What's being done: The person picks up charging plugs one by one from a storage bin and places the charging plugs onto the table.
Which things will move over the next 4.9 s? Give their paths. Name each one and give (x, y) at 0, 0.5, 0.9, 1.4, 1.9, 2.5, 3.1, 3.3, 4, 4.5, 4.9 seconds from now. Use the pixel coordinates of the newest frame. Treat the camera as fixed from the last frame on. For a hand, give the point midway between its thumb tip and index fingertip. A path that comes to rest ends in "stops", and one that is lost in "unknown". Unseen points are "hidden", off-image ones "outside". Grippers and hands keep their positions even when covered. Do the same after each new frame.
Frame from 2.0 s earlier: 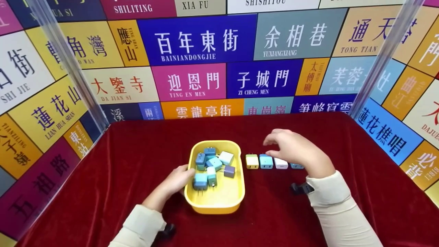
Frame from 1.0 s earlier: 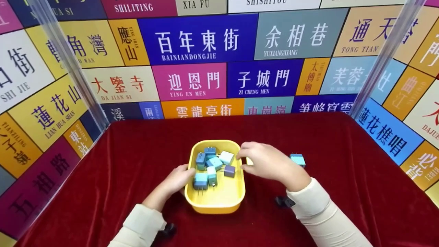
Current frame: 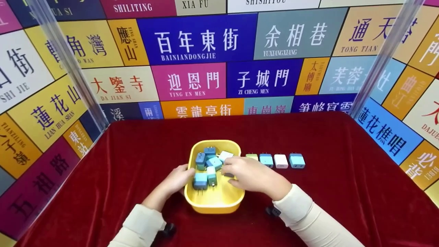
mint green charging plug: (212, 177) (212, 177) (211, 178) (211, 178) (216, 184) (221, 187) (220, 192) (218, 192) (214, 192) (220, 190) (221, 190)
right hand: (230, 175) (225, 176) (218, 178) (221, 178) (221, 179) (226, 181) (226, 187) (227, 186) (222, 188) (227, 184) (225, 186)

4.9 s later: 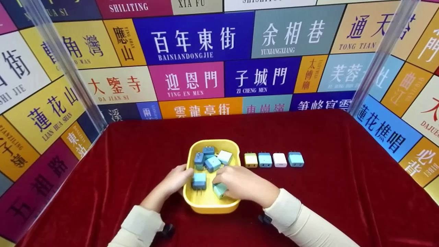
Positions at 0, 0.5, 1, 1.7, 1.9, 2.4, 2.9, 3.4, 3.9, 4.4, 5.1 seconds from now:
mint green charging plug: (220, 189) (220, 191) (221, 186) (229, 173) (234, 168) (249, 159) (272, 147) (288, 144) (302, 146) (310, 149) (312, 155)
right hand: (224, 186) (223, 187) (224, 183) (230, 172) (236, 166) (252, 156) (274, 145) (290, 142) (304, 143) (312, 146) (314, 151)

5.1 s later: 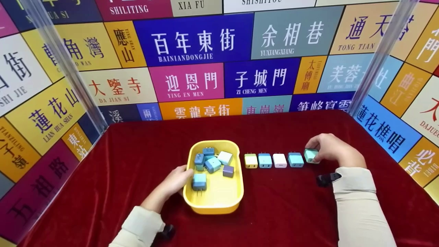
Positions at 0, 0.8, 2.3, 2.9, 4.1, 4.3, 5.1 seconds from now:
right hand: (314, 152) (313, 155) (313, 155) (311, 151) (274, 141) (270, 143) (249, 153)

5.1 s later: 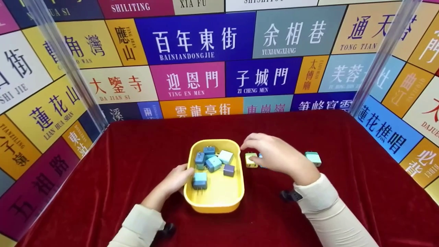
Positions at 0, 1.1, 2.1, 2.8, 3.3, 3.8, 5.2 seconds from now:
dark purple charging plug: (229, 170) hidden hidden (221, 188) (218, 188) (221, 180) (252, 161)
right hand: (250, 152) (224, 173) (226, 177) (226, 183) (223, 185) (224, 177) (254, 159)

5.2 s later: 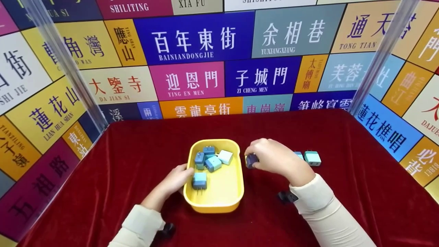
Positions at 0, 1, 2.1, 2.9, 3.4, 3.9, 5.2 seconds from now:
dark purple charging plug: (252, 161) (253, 172) stops
right hand: (254, 158) (256, 169) (256, 171) (257, 171) (257, 169) (257, 162) (227, 176)

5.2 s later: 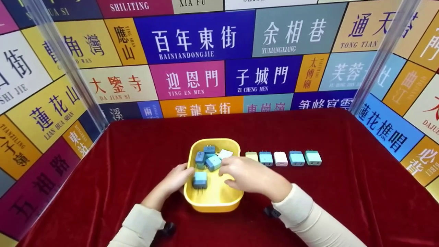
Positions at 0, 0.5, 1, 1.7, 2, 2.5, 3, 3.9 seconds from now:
teal and blue charging plug: (200, 180) (200, 180) (199, 180) (211, 182) (213, 183) (218, 185) (219, 185) (221, 187)
right hand: (228, 176) (216, 183) (208, 188) (214, 183) (217, 183) (226, 180) (222, 182) (226, 185)

